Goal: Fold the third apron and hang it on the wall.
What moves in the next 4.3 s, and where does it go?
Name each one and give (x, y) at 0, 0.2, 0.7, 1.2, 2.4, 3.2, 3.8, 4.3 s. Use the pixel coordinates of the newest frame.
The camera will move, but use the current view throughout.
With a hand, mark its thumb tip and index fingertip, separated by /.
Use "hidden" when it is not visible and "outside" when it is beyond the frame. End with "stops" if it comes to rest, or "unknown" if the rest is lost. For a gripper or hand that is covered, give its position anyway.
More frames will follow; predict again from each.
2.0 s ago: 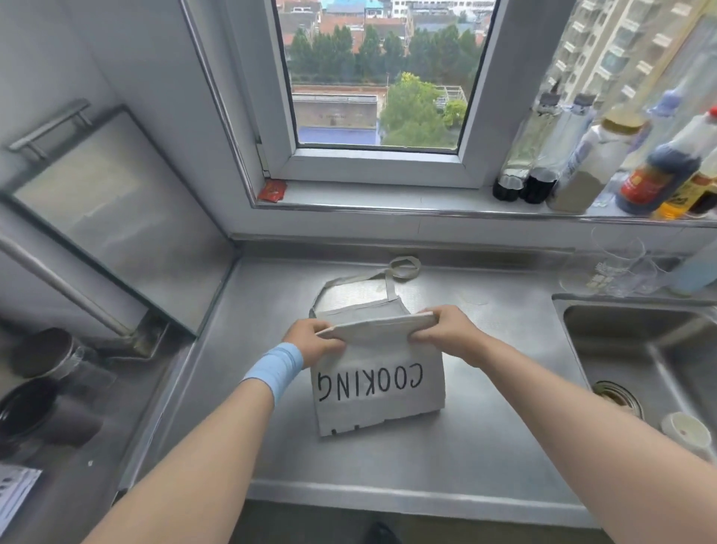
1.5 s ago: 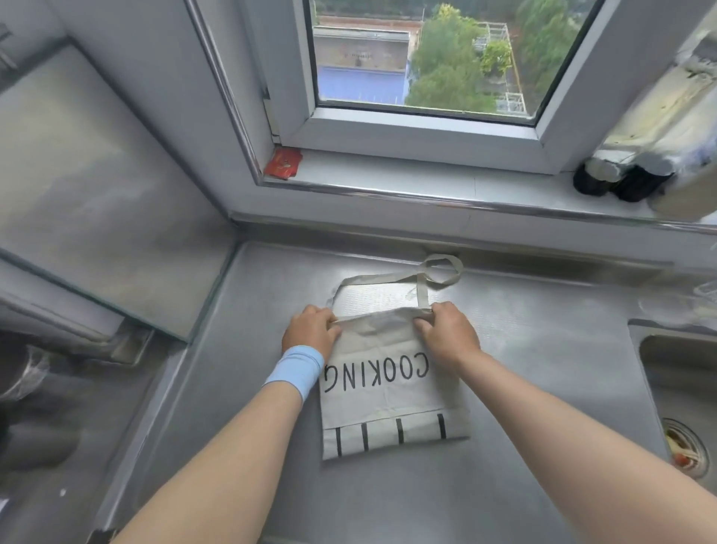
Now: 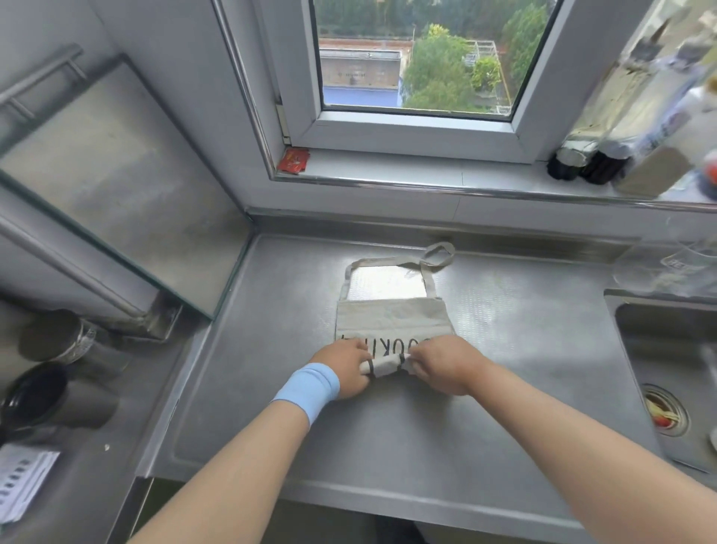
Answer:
beige printed apron: (392, 337) (395, 351) (399, 333) (397, 337) (393, 321) (396, 322) (391, 321) (389, 314)
left hand: (368, 377)/(369, 365) (359, 361)/(354, 365) (371, 331)/(376, 312) (393, 334)/(395, 307) (363, 317)/(358, 312) (378, 329)/(381, 307) (382, 337)/(376, 305) (362, 306)/(365, 306)
right hand: (413, 356)/(425, 364) (423, 365)/(447, 360) (420, 320)/(438, 326) (403, 335)/(404, 309) (426, 309)/(434, 308) (417, 318)/(408, 294) (414, 337)/(422, 332) (411, 303)/(411, 299)

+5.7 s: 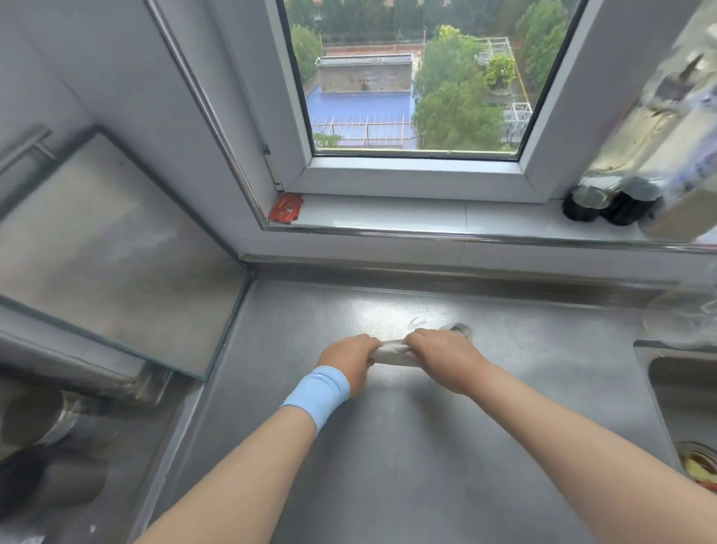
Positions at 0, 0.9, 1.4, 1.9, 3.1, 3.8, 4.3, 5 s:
beige printed apron: (394, 353) (268, 411) (223, 413) (202, 355) (82, 211) (71, 188) (180, 334) (242, 325)
left hand: (370, 354)/(380, 351) (267, 445)/(290, 431) (231, 459)/(252, 437) (244, 396)/(269, 375) (88, 154)/(124, 190) (64, 230)/(87, 181) (215, 354)/(211, 329) (215, 385)/(242, 331)
right hand: (408, 345)/(414, 352) (312, 377)/(303, 328) (281, 364)/(262, 334) (203, 304)/(227, 319) (149, 246)/(147, 207) (206, 229)/(230, 274) (165, 165)/(162, 199) (275, 301)/(269, 306)

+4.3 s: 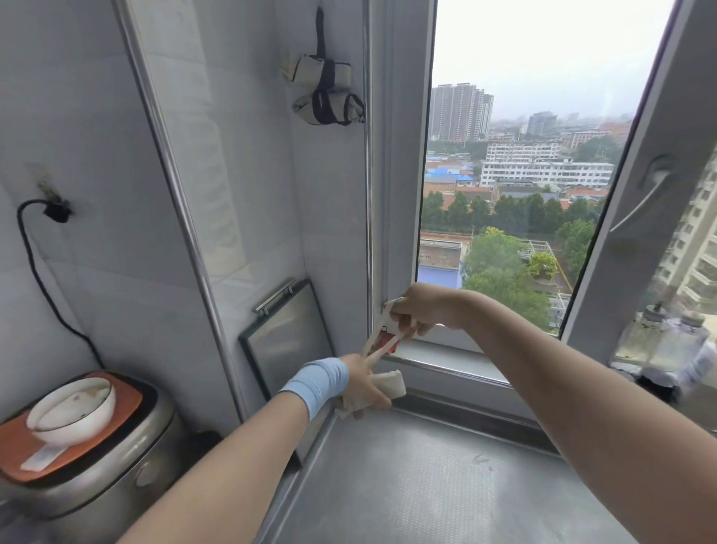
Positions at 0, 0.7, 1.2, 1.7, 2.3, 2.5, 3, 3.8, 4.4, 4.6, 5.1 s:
beige printed apron: (375, 388) (391, 398) (404, 468) (419, 523) (419, 543) outside outside outside (416, 495) (410, 455) (365, 357)
left hand: (388, 404)/(376, 395) (379, 427)/(392, 400) (390, 487)/(410, 459) (413, 532)/(426, 532) outside outside/(419, 541) outside (411, 540)/(407, 527) (420, 495)/(410, 467) (414, 457)/(403, 431) (353, 343)/(356, 333)
right hand: (396, 309)/(397, 322) (407, 390)/(404, 392) (411, 483)/(420, 479) (439, 529)/(429, 527) (430, 537)/(417, 522) (428, 538)/(424, 528) outside (416, 536)/(416, 541) (407, 451)/(412, 456) (402, 408)/(402, 415) (355, 315)/(359, 323)

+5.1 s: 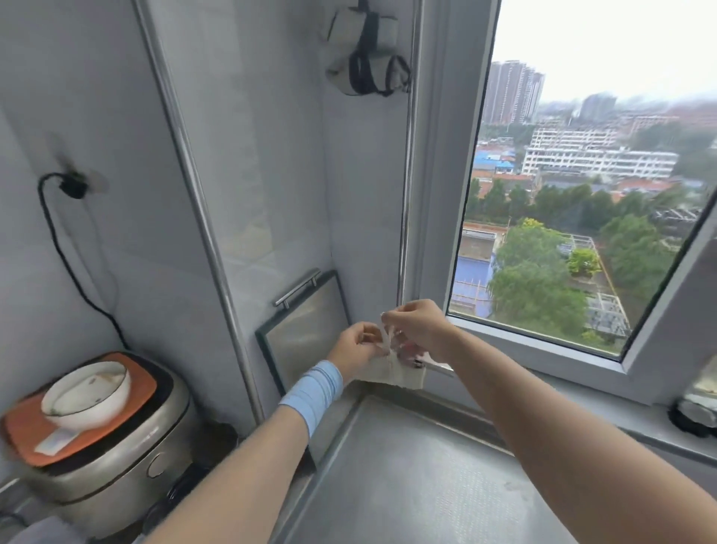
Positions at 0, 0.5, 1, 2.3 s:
beige printed apron: (392, 368) (369, 210) (361, 52) (352, 17)
left hand: (380, 350)/(384, 339) (349, 167)/(354, 184) (350, 6)/(361, 1) outside/(337, 4)
right hand: (384, 319)/(388, 328) (357, 164)/(360, 175) outside outside/(379, 1)

